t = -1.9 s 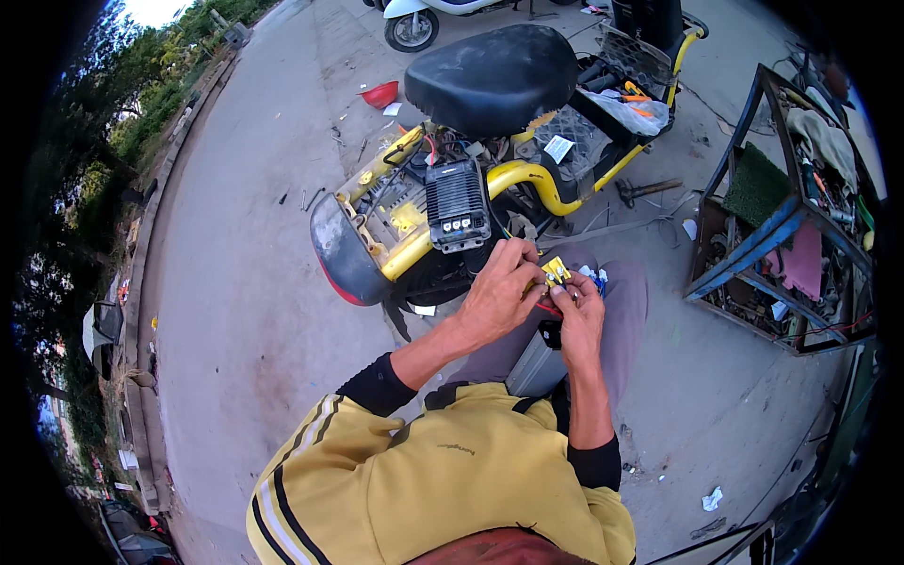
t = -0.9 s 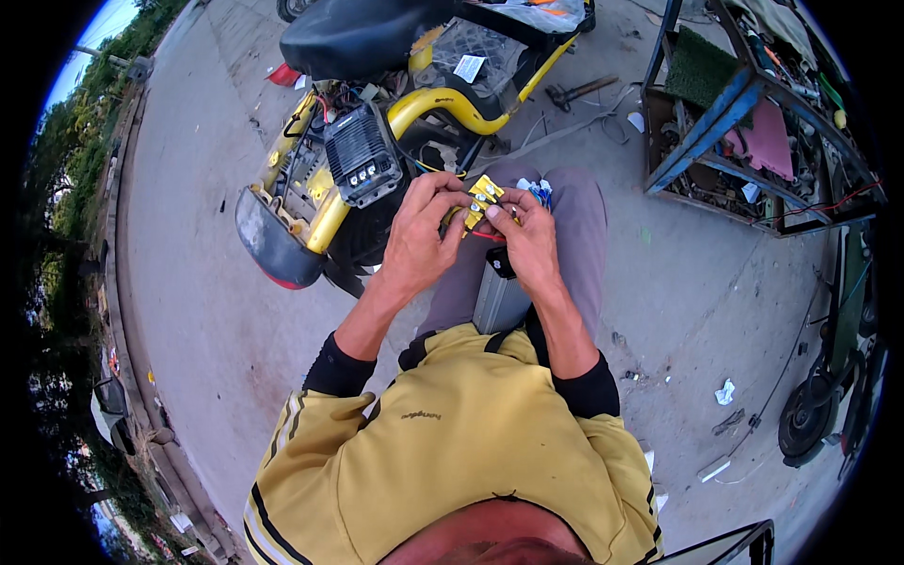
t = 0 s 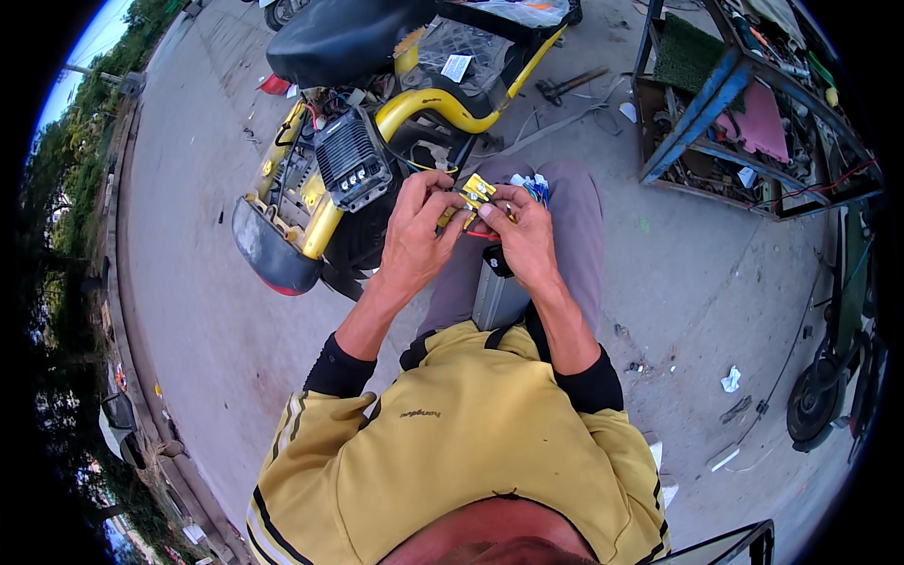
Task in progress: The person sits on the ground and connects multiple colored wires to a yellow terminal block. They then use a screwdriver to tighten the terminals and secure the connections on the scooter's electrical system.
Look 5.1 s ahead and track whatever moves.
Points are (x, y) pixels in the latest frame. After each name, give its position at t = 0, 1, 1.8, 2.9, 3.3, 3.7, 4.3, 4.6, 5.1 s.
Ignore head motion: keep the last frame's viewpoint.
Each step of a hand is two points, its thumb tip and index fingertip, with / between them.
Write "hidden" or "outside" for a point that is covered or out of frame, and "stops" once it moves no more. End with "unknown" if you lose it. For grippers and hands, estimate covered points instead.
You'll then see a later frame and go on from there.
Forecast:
left hand: (460, 213)/(460, 200) (466, 219)/(464, 206) (451, 222)/(448, 201) (458, 220)/(460, 205) (458, 218)/(453, 208) (464, 217)/(458, 206) (446, 203)/(446, 183) (462, 185)/(467, 156) (446, 207)/(446, 201)
right hand: (484, 208)/(486, 195) (488, 213)/(492, 188) (497, 215)/(496, 208) (486, 227)/(490, 218) (482, 233)/(488, 227) (478, 216)/(495, 183) stops

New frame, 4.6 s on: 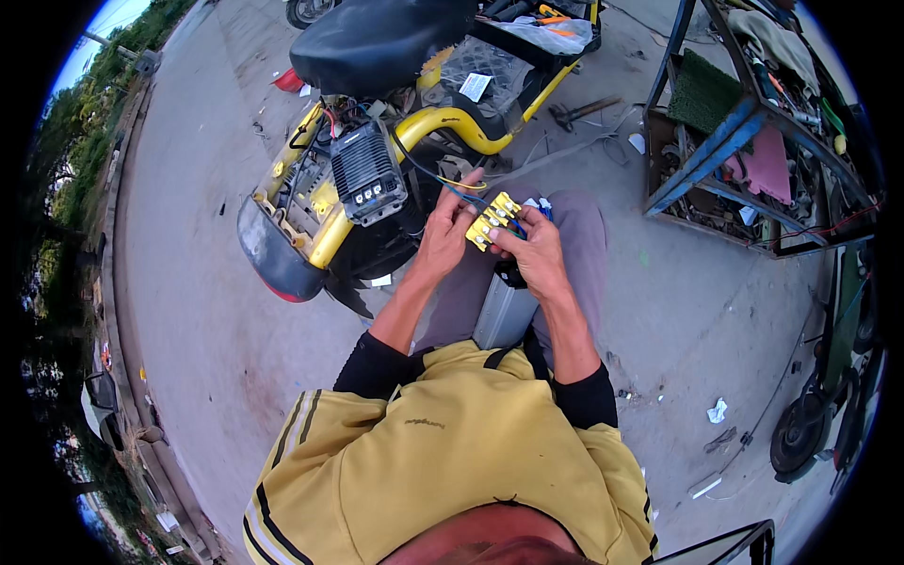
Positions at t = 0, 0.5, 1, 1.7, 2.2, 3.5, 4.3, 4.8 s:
yellow wire: (460, 185) (448, 208) (452, 205) (455, 206) stops
left hand: (473, 207)/(480, 179) (456, 228)/(456, 222) (468, 218)/(475, 210) (462, 203)/(470, 204) (461, 227)/(461, 218) (463, 219)/(461, 217) (465, 218)/(463, 216) (469, 226)/(465, 220)

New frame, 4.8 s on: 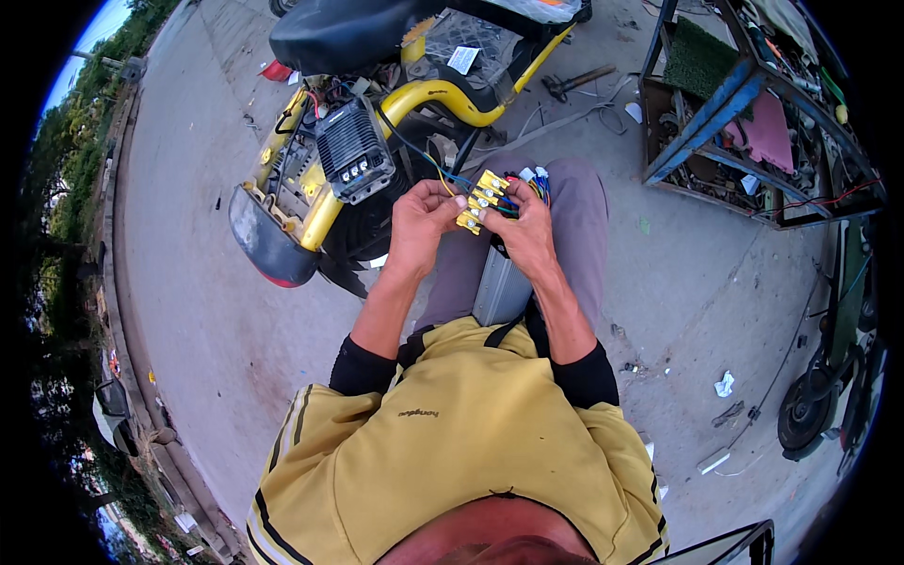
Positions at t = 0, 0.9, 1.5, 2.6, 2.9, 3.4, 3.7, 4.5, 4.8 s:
left hand: (462, 198)/(458, 192) (505, 48)/(500, 46) (468, 50)/(469, 47) (462, 208)/(467, 198) (462, 219)/(465, 208) (472, 220)/(468, 208) stops

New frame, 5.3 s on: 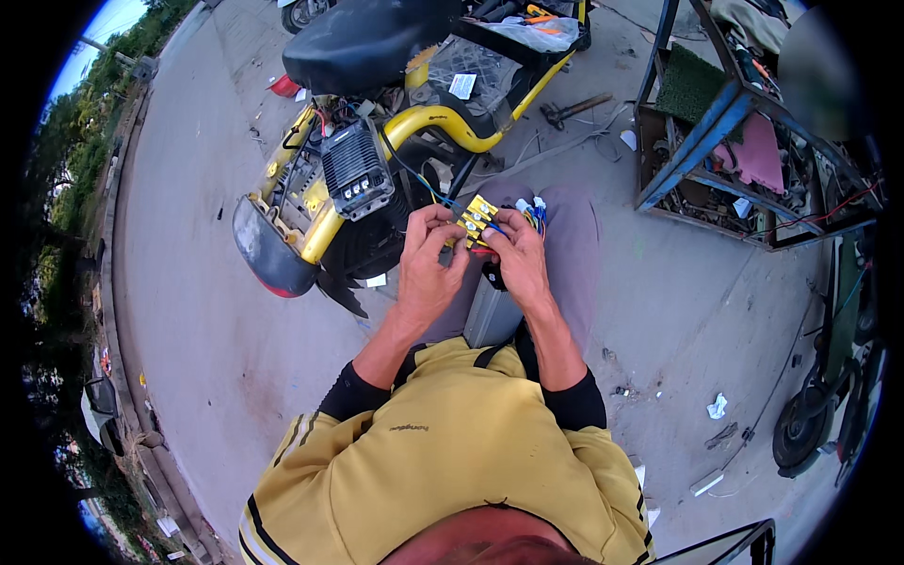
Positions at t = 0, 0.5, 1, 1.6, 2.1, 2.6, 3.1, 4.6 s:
yellow terminal block: (473, 222) (476, 219) (476, 221) (474, 222) (483, 219) (472, 218) (467, 217) (446, 241)
yellow wire: (434, 196) (434, 196) (434, 196) (441, 209) (448, 206) (436, 210) (436, 209) (417, 223)
left hand: (464, 245)/(460, 233) (467, 241)/(462, 230) (463, 237)/(455, 220) (459, 220)/(467, 220) (471, 222)/(477, 218) (456, 223)/(467, 221) (449, 218)/(462, 215) (423, 243)/(431, 234)
right hand: (486, 230)/(486, 216) (489, 229)/(488, 214) (491, 228)/(491, 212) (479, 235)/(497, 207) (483, 237)/(486, 229) (472, 241)/(483, 238) (469, 239)/(479, 235) (503, 259)/(518, 250)

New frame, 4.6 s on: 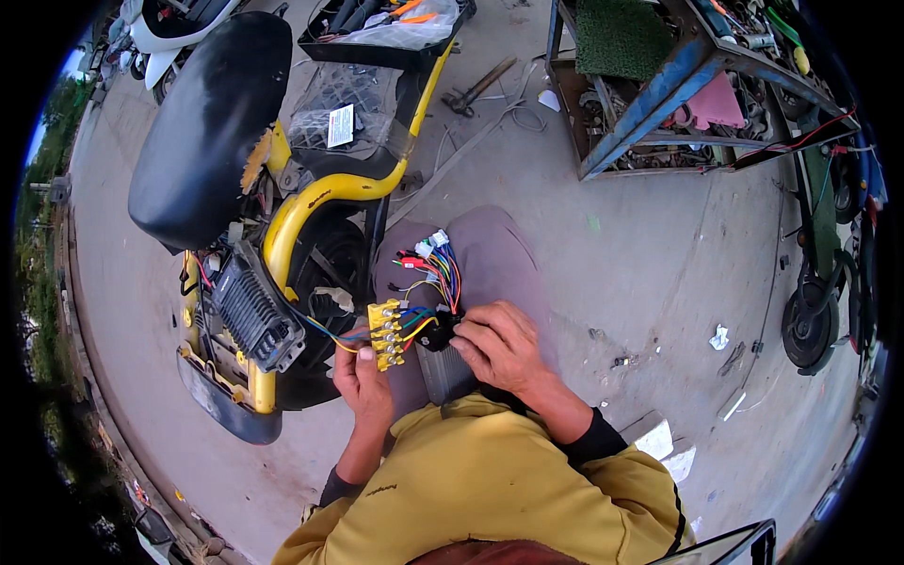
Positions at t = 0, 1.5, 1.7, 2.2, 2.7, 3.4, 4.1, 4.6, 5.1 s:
yellow terminal block: (386, 335) (394, 317) (404, 303) (407, 301) stops
blue socket screwdriver: hidden (566, 237) (477, 322) (423, 332) (434, 322) (422, 324) (426, 324) (423, 323) (434, 323)
yellow wire: (346, 346) (352, 322) (358, 305) (369, 303) (372, 300) stops
left hand: (362, 349)/(367, 331) (373, 326)/(384, 297) (385, 312)/(402, 289) (390, 310)/(411, 286) (392, 308)/(414, 285) (393, 312)/(415, 284) (393, 313)/(415, 291) (394, 312)/(415, 291) (391, 313)/(406, 280)
right hand: (453, 339)/(466, 328) (569, 251)/(567, 239) (511, 330)/(497, 312) (460, 343)/(434, 334) (458, 330)/(457, 319) (454, 333)/(449, 328) (456, 328)/(451, 321) (454, 330)/(452, 327) (456, 337)/(456, 320)

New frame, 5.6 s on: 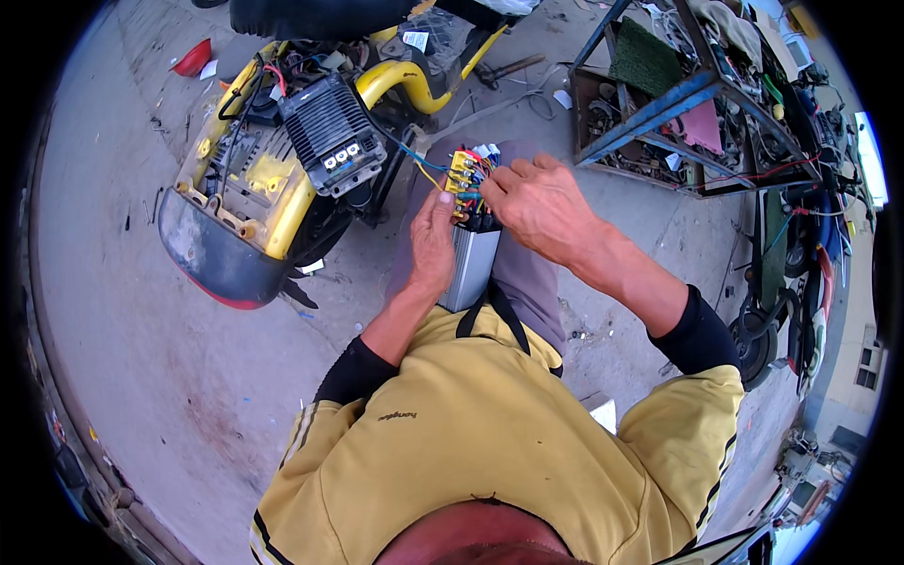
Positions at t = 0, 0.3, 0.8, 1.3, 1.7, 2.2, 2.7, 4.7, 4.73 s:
right hand: (504, 205)/(503, 197) (502, 210)/(502, 204) (497, 213)/(500, 208) (492, 208)/(497, 199) (477, 202)/(476, 205) (503, 220)/(497, 209) (491, 220)/(481, 199) (496, 195)/(492, 178) (497, 194)/(493, 178)

